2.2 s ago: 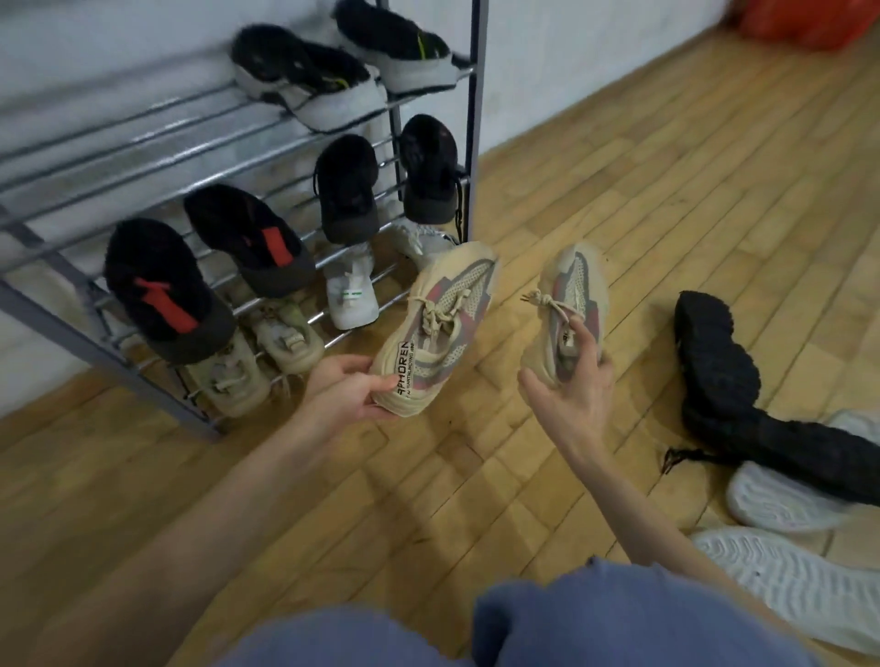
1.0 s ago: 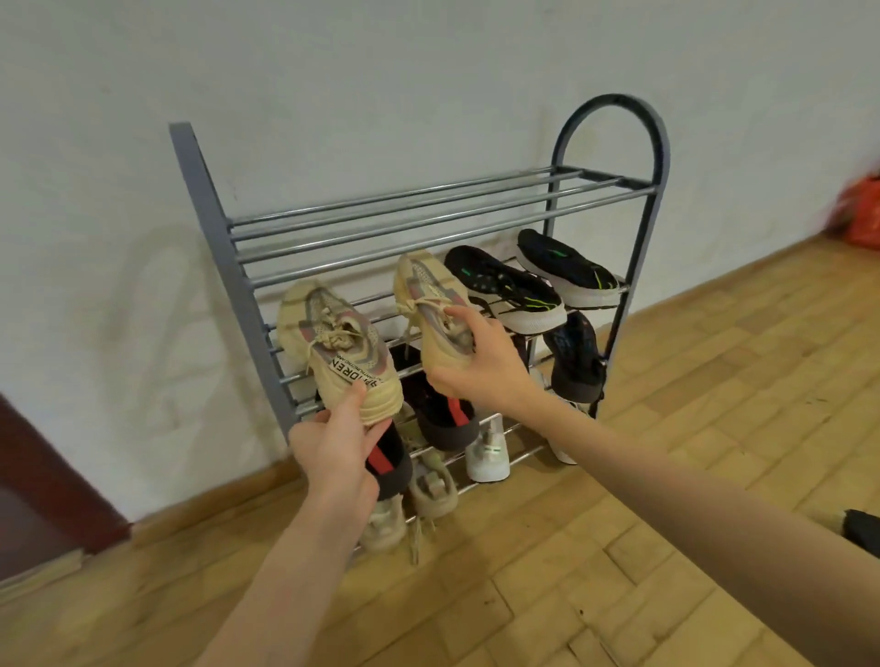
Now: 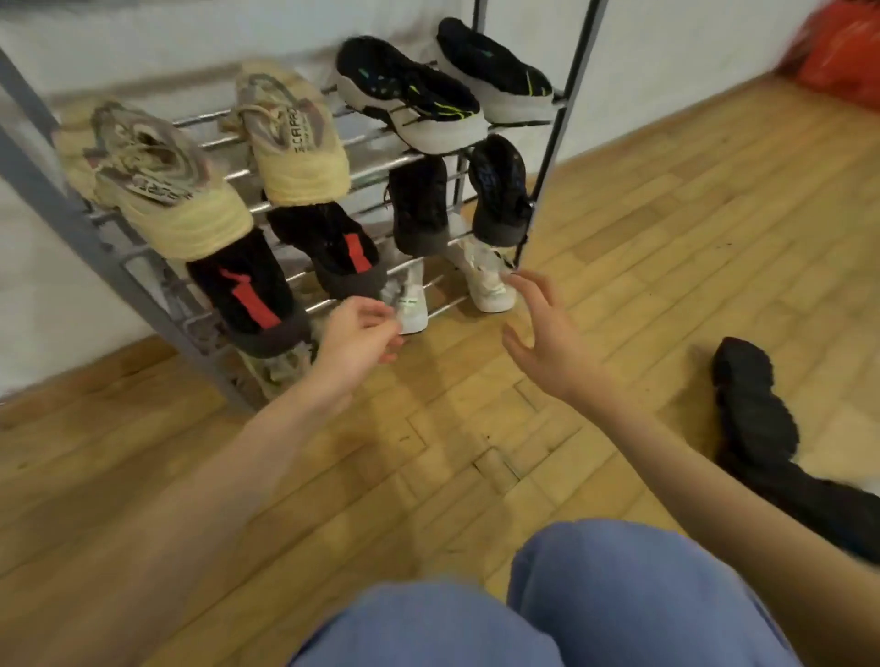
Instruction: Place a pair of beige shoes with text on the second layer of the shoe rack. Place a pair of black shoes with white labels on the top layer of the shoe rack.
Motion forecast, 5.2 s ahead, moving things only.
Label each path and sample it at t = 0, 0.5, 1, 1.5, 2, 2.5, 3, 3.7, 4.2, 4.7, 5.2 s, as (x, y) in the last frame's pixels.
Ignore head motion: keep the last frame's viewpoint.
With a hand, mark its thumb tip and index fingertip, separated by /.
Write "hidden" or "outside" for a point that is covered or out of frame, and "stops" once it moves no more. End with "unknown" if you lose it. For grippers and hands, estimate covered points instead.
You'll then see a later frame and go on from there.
black sneaker with white label: (753, 406) (753, 406) (774, 409) (726, 404) (661, 437) (622, 466) (632, 460) (632, 460) (632, 460) (608, 460) (633, 472)
black sneaker with white label: (818, 506) (818, 506) (818, 506) (818, 506) (818, 506) (817, 502) (673, 373) (543, 415) (493, 447) (486, 440) (491, 412)
left hand: (402, 323)/(394, 312) (607, 399)/(601, 386) (651, 411)/(646, 397) (630, 404)/(610, 357) (608, 443)/(596, 444) (576, 476)/(556, 477) (573, 401)/(581, 425) (448, 442)/(458, 452) (485, 442)/(480, 462) (479, 454)/(476, 456) (487, 439)/(485, 431)
right hand: (506, 330)/(507, 279) (687, 502)/(696, 468) (735, 443)/(785, 428) (771, 410)/(762, 413) (745, 447)/(747, 450) (769, 496)/(780, 452) (663, 405)/(734, 335) (539, 445)/(596, 418) (522, 505)/(530, 483) (529, 472)/(614, 458) (560, 503)/(638, 483)

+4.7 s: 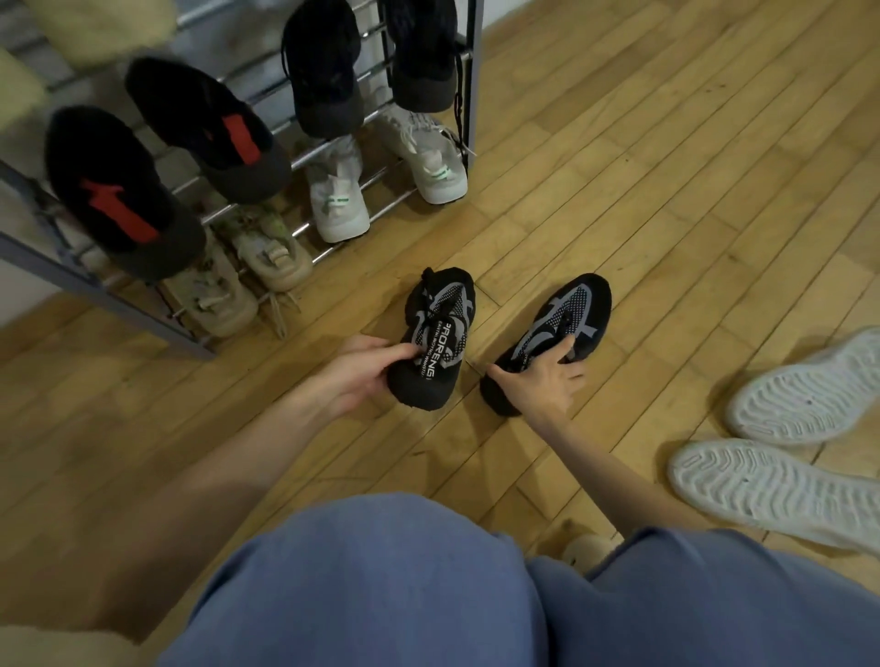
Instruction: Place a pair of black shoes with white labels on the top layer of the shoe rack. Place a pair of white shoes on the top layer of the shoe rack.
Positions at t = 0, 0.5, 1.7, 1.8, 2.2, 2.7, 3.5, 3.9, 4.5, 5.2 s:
black sneaker with white label: (553, 337) (576, 345) outside outside outside outside hidden hidden hidden hidden
black sneaker with white label: (433, 337) (433, 305) outside outside outside outside hidden hidden hidden hidden
white knit sneaker: (808, 392) (808, 392) (808, 392) (808, 392) (808, 392) (808, 392) (808, 392) (847, 378) (764, 296) (601, 329)
left hand: (420, 351)/(421, 354) (417, 332)/(420, 326) outside outside outside outside (564, 167)/(566, 163) (634, 259)/(639, 255) (596, 265)/(593, 258) (541, 298)/(525, 303)
right hand: (484, 363)/(574, 338) (515, 389)/(597, 359) outside outside outside outside (698, 307)/(749, 262) (725, 383)/(823, 384) (803, 331)/(781, 329) (724, 379)/(699, 374)

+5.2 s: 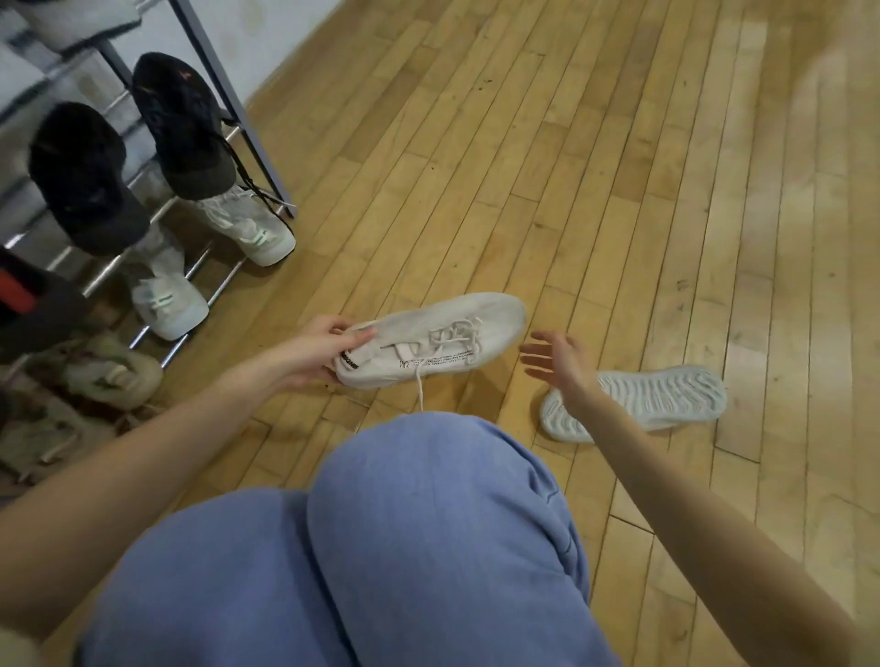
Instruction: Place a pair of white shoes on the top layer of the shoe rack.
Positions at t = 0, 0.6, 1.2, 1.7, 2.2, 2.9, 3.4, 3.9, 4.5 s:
white knit sneaker: (430, 340) (399, 361) (390, 390) (381, 374) (391, 366) (145, 77) outside hidden outside
white knit sneaker: (639, 402) (565, 374) (341, 339) (245, 406) (200, 397) outside hidden hidden hidden
left hand: (376, 330)/(369, 337) (368, 377)/(371, 389) (288, 387)/(310, 403) (209, 431)/(240, 429) (196, 439)/(222, 430) outside unknown
right hand: (545, 338)/(532, 338) (508, 372)/(517, 312) (389, 267)/(363, 256) (377, 364)/(433, 356) (339, 386)/(419, 364) (168, 212)/(231, 109) outside unknown

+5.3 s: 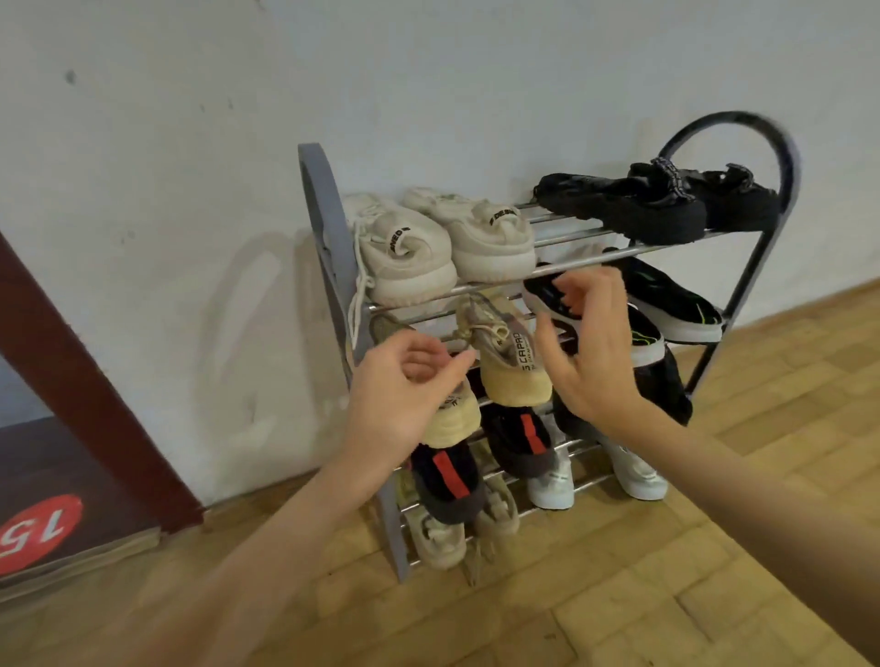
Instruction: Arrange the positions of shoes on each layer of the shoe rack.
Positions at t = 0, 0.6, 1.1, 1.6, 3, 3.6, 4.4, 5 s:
beige sneaker with text label: (448, 406) (409, 368) (413, 360) (408, 357) (398, 364) stops
beige sneaker with text label: (505, 347) (496, 346) (471, 349) (466, 347) (460, 342) stops
black sneaker with white label: (626, 202) (626, 202) (626, 202) (626, 202) (626, 202) (626, 202) (641, 201) (651, 197)
black sneaker with green streaks and white sole: (584, 314) (584, 314) (584, 314) (584, 314) (596, 311) (626, 305) (626, 314) (626, 314)
left hand: (471, 351)/(450, 348) (458, 443)/(441, 388) (456, 411)/(444, 351) (428, 416)/(427, 360) (657, 356)/(646, 329) (697, 340)/(684, 322) (716, 222)/(662, 168) (728, 213)/(669, 205)
right hand: (535, 309)/(554, 280) (497, 388)/(507, 337) (476, 391)/(478, 345) (475, 391)/(479, 343) (712, 329)/(712, 306) (707, 329)/(708, 303) (720, 215)/(754, 175) (727, 213)/(748, 171)

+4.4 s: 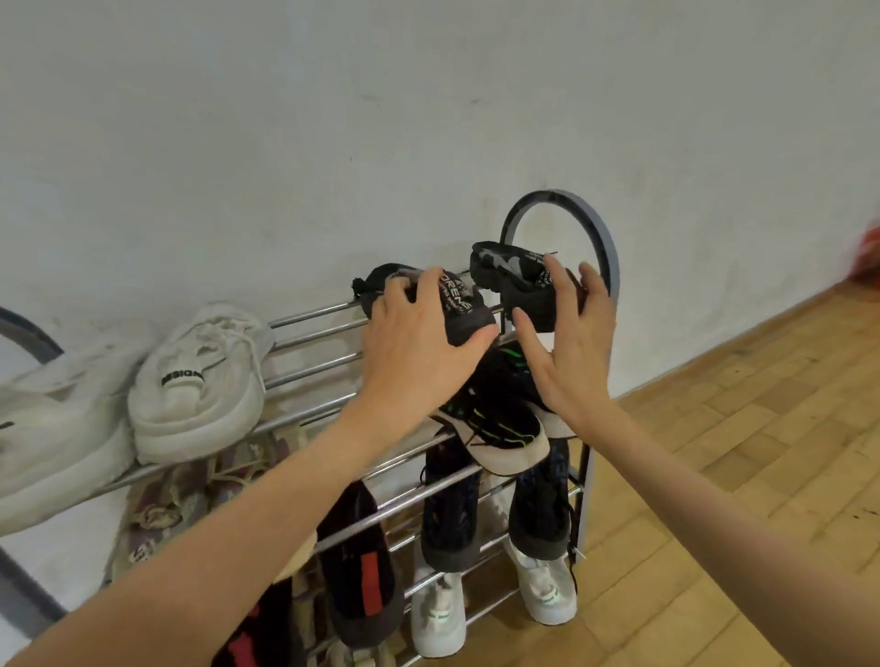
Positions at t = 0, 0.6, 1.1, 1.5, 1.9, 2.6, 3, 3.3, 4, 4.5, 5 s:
black sneaker with white label: (525, 282) (527, 274) (530, 269) (534, 265) (557, 304) hidden hidden hidden hidden hidden hidden
black sneaker with white label: (429, 300) (429, 300) (469, 287) (480, 286) (475, 313) hidden hidden hidden hidden hidden hidden
black sneaker with red heel tab: (254, 640) (254, 640) (254, 640) (254, 640) (254, 640) (254, 640) (251, 621) (249, 620) (228, 608) (230, 613) (228, 606)
black sneaker with red heel tab: (357, 567) (357, 567) (357, 567) (357, 567) (357, 567) (357, 567) outside (292, 649) (289, 609) (307, 570) (307, 570)
left hand: (496, 325)/(438, 266) (500, 318)/(457, 303) (530, 302)/(484, 293) (526, 308)/(490, 281) (432, 424)/(431, 403) outside/(261, 643) outside/(275, 652) outside outside outside outside
right hand: (518, 309)/(549, 260) (537, 301)/(554, 251) (569, 291)/(552, 255) (579, 292)/(560, 254) (505, 489)/(500, 465) (334, 647)/(350, 573) (341, 632)/(347, 576) (332, 636)/(341, 589) (278, 656)/(291, 606) (332, 649)/(338, 586) outside/(360, 627)

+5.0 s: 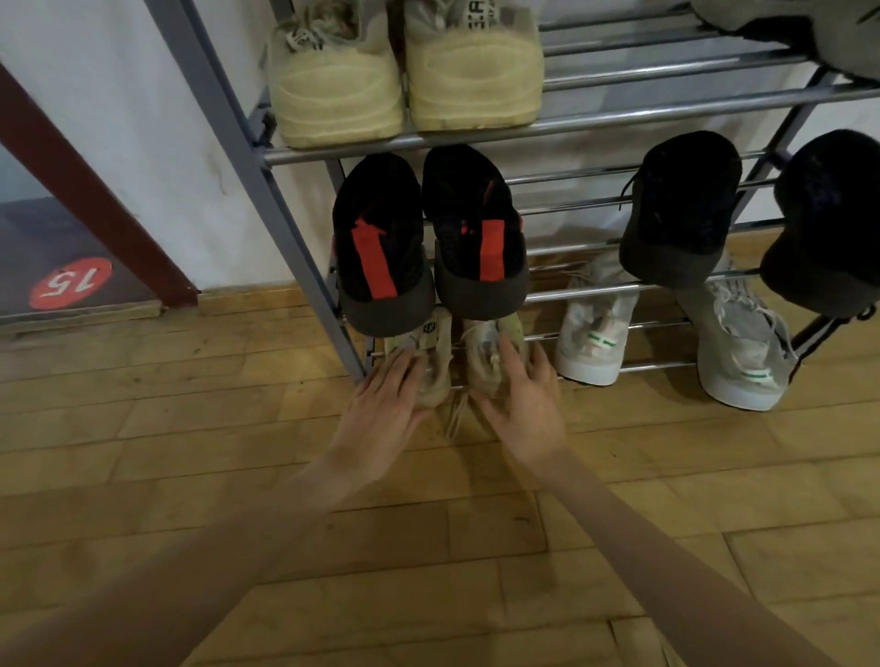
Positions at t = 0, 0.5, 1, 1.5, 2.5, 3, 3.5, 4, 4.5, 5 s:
tan sneaker with heel loop: (492, 355) (474, 352) (498, 348) stops
white sneaker with green heel stripe: (595, 327) (595, 327) (595, 327) (615, 331) (740, 313) (820, 310) stops
white sneaker with green heel stripe: (740, 340) (740, 340) (740, 340) (751, 336) (801, 317) (867, 312) stops
dark navy sneaker with grey sole: (679, 209) (679, 209) (679, 209) (679, 209) (679, 209) (679, 209) (679, 209) (690, 194) (681, 199) (680, 202)
dark navy sneaker with grey sole: (825, 223) (825, 223) (825, 223) (825, 223) (825, 223) (825, 223) (825, 223) (845, 212) (845, 206) (805, 188)
left hand: (427, 414)/(417, 360) (411, 423)/(402, 388) (460, 401)/(454, 363) (611, 386)/(584, 319) (703, 373)/(669, 361) (693, 400)/(705, 342) (766, 282)/(752, 227) (688, 271)/(732, 187) (724, 268)/(708, 226) (695, 267)/(718, 220)
right hand: (474, 389)/(505, 328) (453, 384)/(488, 343) (572, 402)/(582, 373) (704, 399)/(787, 376) (745, 369)/(793, 347) (759, 387)/(807, 340) (843, 308)/outside (764, 271)/(855, 210) (819, 261)/(870, 217) (820, 239)/(844, 203)

